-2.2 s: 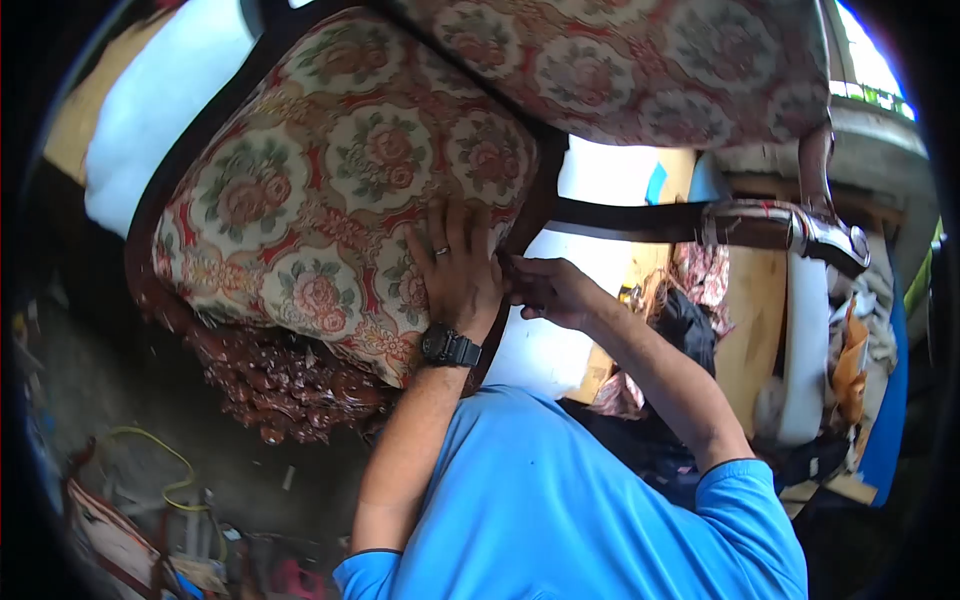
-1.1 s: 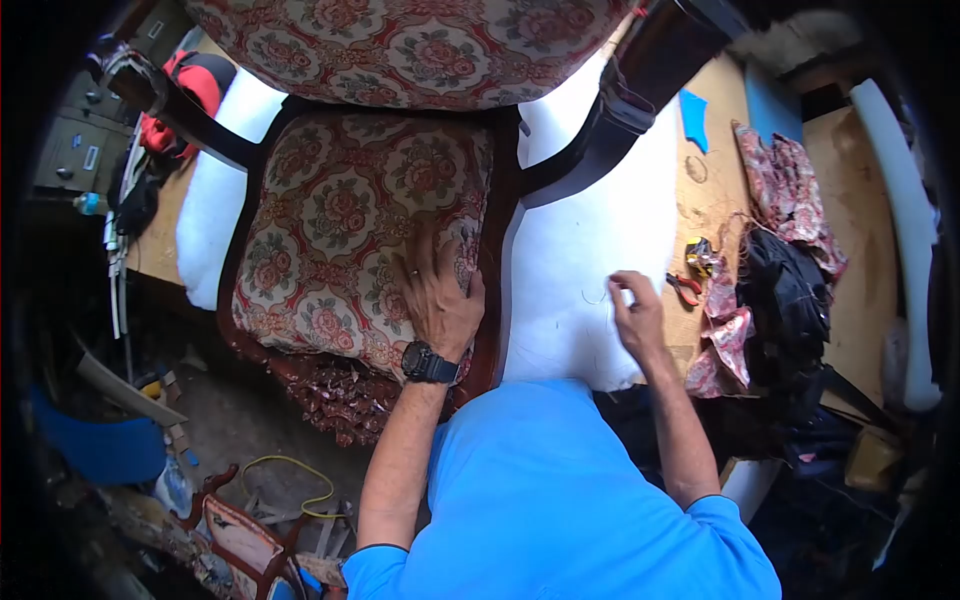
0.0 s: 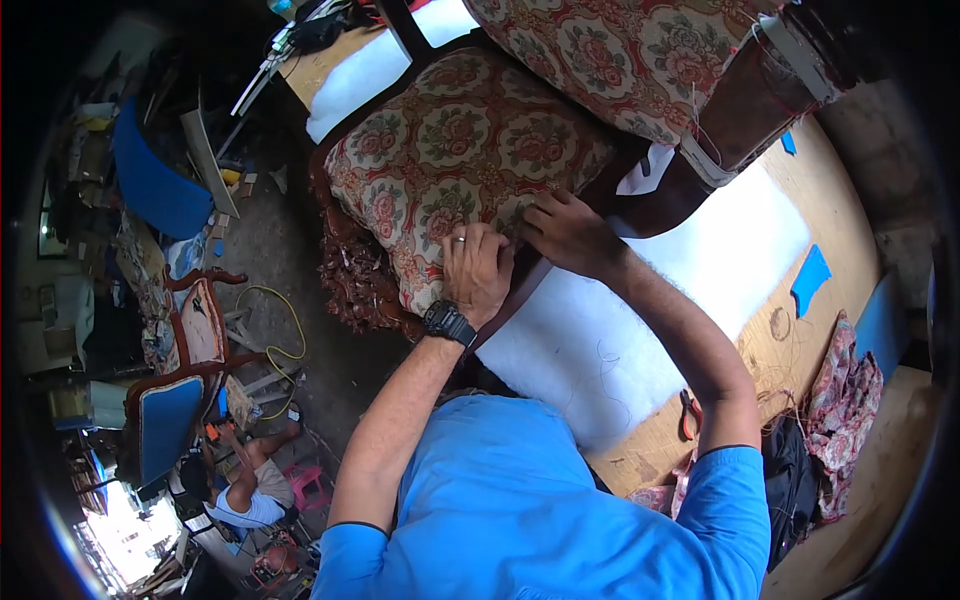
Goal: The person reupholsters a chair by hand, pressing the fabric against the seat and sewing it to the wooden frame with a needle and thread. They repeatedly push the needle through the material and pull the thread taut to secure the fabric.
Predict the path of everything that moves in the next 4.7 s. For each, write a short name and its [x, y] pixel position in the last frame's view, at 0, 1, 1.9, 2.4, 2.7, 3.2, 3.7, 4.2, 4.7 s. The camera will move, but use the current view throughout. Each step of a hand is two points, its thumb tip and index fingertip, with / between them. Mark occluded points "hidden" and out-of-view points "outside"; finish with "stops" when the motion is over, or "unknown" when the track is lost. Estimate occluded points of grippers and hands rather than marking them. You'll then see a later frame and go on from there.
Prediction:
curved needle with thread: [606, 357] [606, 357] [606, 357] [606, 357] [606, 357] [606, 357] [606, 357] [599, 356] [633, 327]
left hand: [505, 249]/[501, 240] [506, 251]/[502, 245] [506, 264]/[514, 244] [503, 277]/[517, 254] [507, 264]/[516, 246] [525, 234]/[525, 220] [523, 230]/[524, 213] [528, 226]/[533, 204] [522, 238]/[534, 224]
right hand: [536, 241]/[531, 231] [539, 236]/[529, 221] [538, 242]/[531, 232] [552, 267]/[539, 242] [538, 264]/[533, 242] [563, 256]/[560, 242] [615, 367]/[616, 362] [600, 363]/[602, 359] [633, 326]/[633, 319]

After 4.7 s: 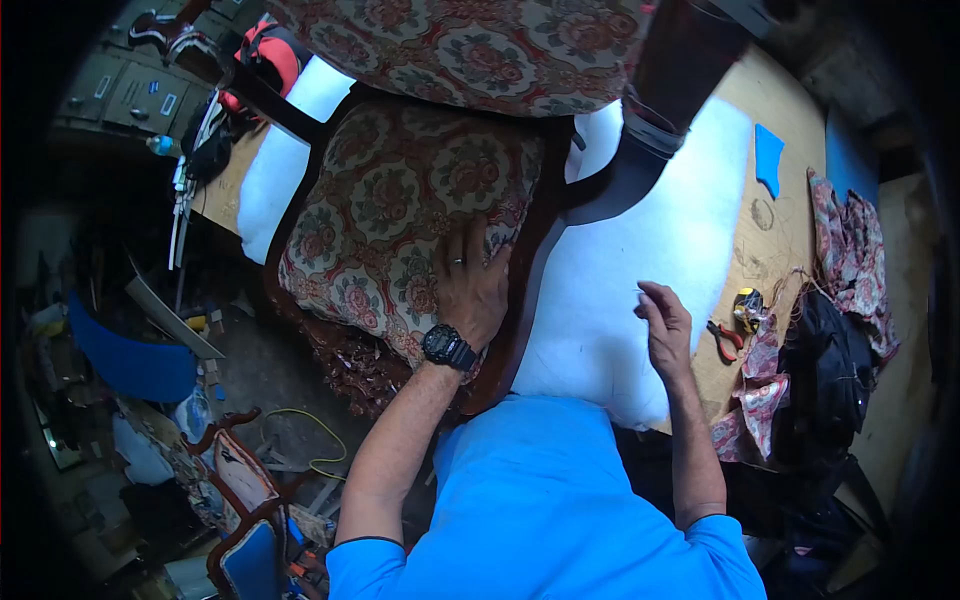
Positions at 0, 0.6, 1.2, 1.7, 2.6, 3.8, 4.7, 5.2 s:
curved needle with thread: [639, 297] [510, 224] [504, 226] [508, 225] [500, 233] [500, 222] [549, 298] [529, 268]
right hand: [639, 296]/[635, 289] [513, 223]/[518, 220] [518, 227]/[509, 218] [517, 223]/[506, 212] [507, 242]/[504, 229] [520, 224]/[510, 220] [556, 312]/[557, 302] [537, 284]/[538, 264]

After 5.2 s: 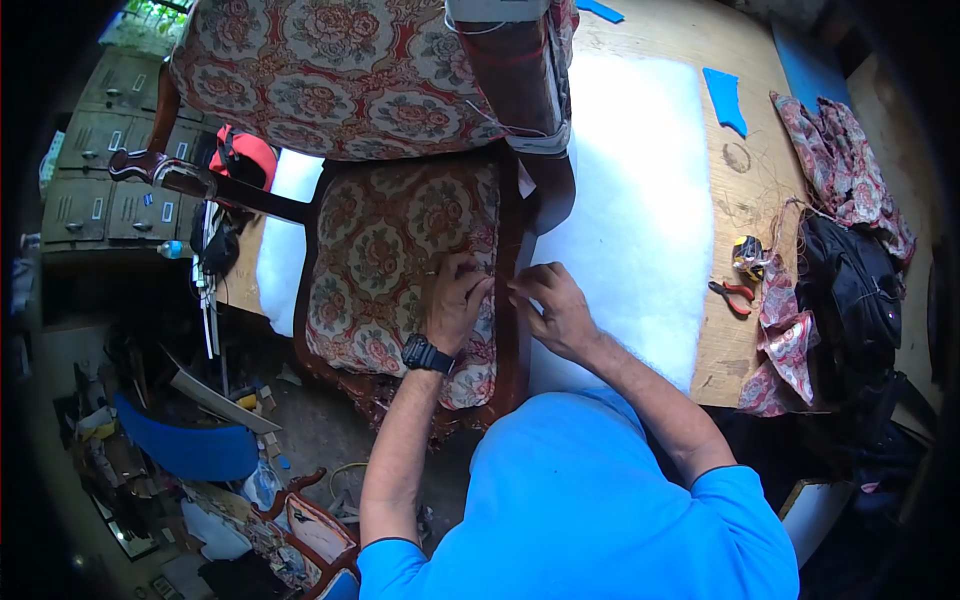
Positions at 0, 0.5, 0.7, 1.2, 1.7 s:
curved needle with thread: [506, 286] [509, 363] [620, 367] [636, 358] [511, 446]
left hand: [487, 281]/[481, 275] [516, 358]/[527, 340] [544, 352]/[541, 339] [511, 390]/[511, 398] [493, 536]/[506, 546]
right hand: [517, 298]/[512, 281] [520, 383]/[508, 381] [752, 376]/[726, 374] [650, 324]/[636, 335] [515, 430]/[515, 445]

